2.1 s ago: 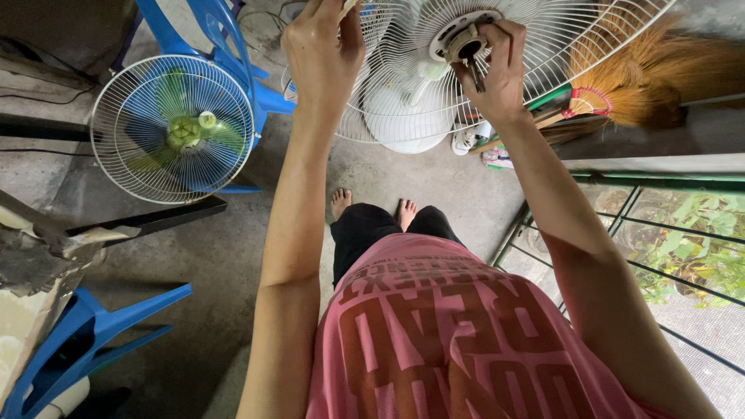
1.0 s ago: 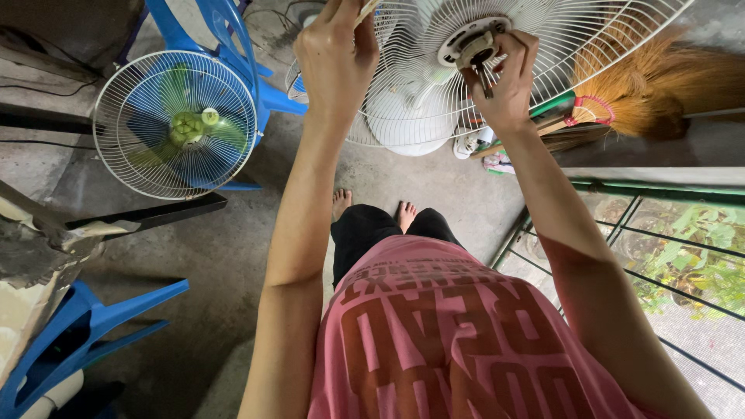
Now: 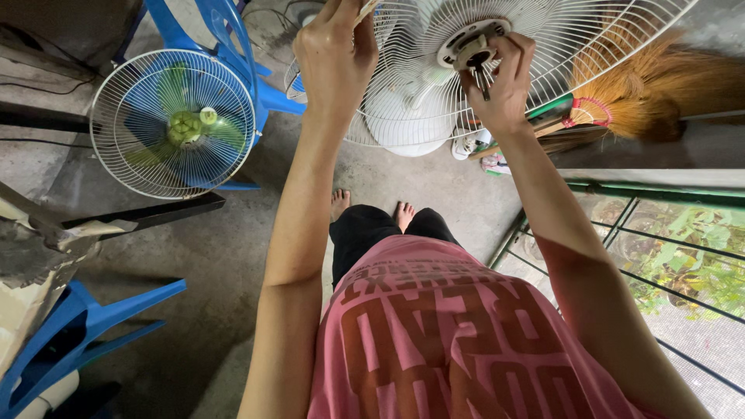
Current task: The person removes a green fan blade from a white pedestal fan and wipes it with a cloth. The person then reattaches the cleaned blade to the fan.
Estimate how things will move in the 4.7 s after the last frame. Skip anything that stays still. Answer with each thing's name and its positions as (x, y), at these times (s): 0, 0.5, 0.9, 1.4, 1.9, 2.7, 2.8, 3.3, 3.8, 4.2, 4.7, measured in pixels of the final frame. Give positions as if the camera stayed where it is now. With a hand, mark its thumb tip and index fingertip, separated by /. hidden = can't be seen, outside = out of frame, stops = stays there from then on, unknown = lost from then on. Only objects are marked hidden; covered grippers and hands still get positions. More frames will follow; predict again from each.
right hand: (465, 68)/(492, 41) (457, 67)/(494, 38) (466, 70)/(483, 42) (470, 69)/(480, 40) (470, 72)/(488, 44) (474, 79)/(487, 43) (476, 82)/(489, 41) (457, 68)/(496, 39) (469, 74)/(485, 45) (465, 69)/(491, 40) (462, 69)/(489, 43)

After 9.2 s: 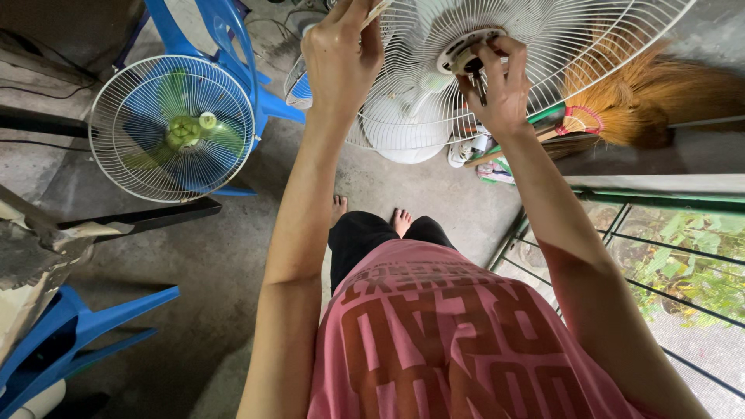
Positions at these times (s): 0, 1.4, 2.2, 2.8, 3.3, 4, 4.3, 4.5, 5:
right hand: (463, 77)/(480, 48) (458, 72)/(489, 48) (449, 76)/(491, 47) (470, 75)/(485, 52) (456, 76)/(490, 47) (460, 74)/(485, 49) (456, 76)/(485, 47) (458, 74)/(485, 48) (445, 80)/(491, 43)

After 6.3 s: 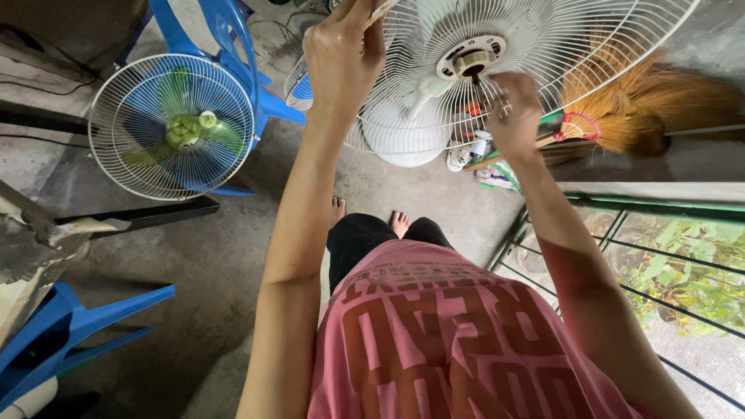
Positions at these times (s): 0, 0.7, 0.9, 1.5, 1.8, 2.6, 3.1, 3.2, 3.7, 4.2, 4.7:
left hand: (376, 8)/outside (374, 10)/outside (374, 9)/outside (365, 17)/(366, 23) (365, 10)/outside (374, 18)/outside (370, 19)/outside (368, 20)/outside (369, 17)/outside (370, 21)/outside (365, 25)/outside
right hand: (498, 98)/(493, 79) (499, 63)/(498, 65) (493, 53)/(491, 55) (493, 52)/(486, 58) (449, 74)/(491, 47) (455, 78)/(495, 70) (471, 69)/(499, 61) (449, 80)/(494, 66) (478, 62)/(478, 79) (470, 72)/(491, 62) (487, 61)/(483, 76)

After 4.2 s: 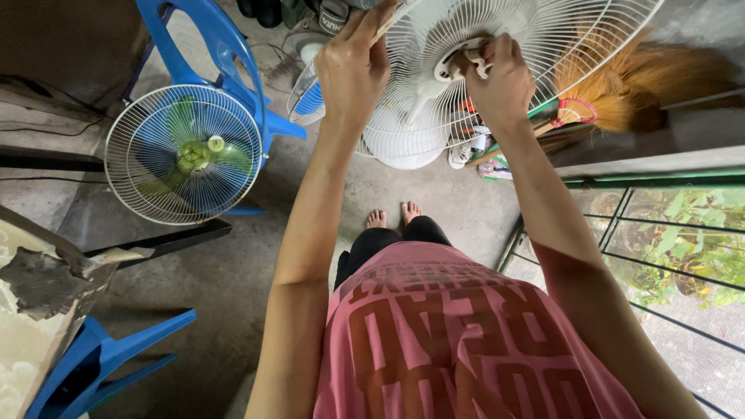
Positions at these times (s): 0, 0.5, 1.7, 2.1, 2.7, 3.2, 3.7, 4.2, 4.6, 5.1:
right hand: (472, 66)/(493, 53) (488, 53)/(485, 68) (474, 53)/(488, 63) (484, 50)/(482, 70) (470, 64)/(492, 59) (453, 70)/(494, 48) (482, 50)/(487, 66) (484, 53)/(484, 71) (499, 54)/(468, 76) (454, 78)/(499, 53)

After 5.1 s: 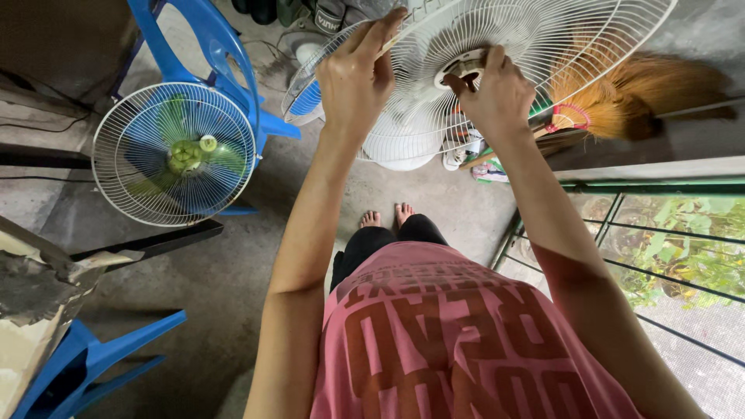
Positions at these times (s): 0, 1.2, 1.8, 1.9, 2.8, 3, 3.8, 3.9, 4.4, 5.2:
left hand: (380, 39)/(397, 10) (378, 43)/(395, 14) (385, 45)/(397, 17) (386, 43)/(397, 18) (394, 48)/(407, 18) (395, 51)/(408, 20) (396, 52)/(412, 20) (397, 52)/(413, 21) (395, 53)/(413, 19) (391, 49)/(408, 20)
right hand: (452, 83)/(497, 59) (473, 66)/(485, 76) (474, 69)/(487, 79) (468, 70)/(485, 80) (456, 84)/(494, 58) (454, 86)/(494, 63) (485, 70)/(473, 74) (477, 70)/(483, 81) (477, 79)/(488, 79) (484, 71)/(472, 76)

